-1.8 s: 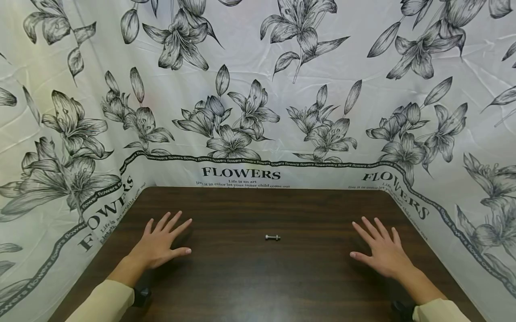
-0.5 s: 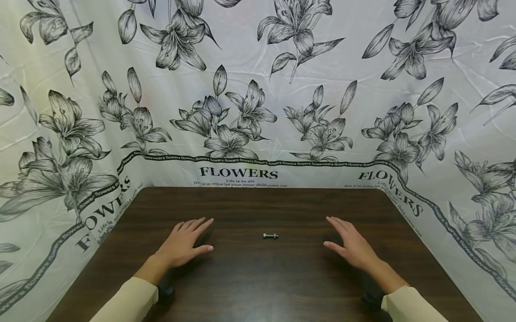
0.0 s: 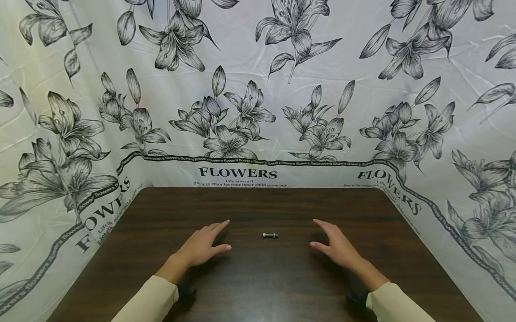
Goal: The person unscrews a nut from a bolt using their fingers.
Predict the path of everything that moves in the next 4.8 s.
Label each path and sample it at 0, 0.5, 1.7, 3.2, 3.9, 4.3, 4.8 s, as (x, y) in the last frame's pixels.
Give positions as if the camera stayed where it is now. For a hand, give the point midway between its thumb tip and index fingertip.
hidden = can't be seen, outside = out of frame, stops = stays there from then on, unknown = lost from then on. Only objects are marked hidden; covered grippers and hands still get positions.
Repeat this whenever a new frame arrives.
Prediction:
silver metal bolt: (268, 235) (268, 235) (269, 235) (271, 224) (271, 218) stops
small silver hex nut: (274, 235) (274, 235) (275, 235) (278, 224) (277, 217) stops
left hand: (223, 235) (241, 234) (259, 235) (261, 225) stops
right hand: (307, 233) (293, 237) (272, 237) (273, 226) (274, 219) stops

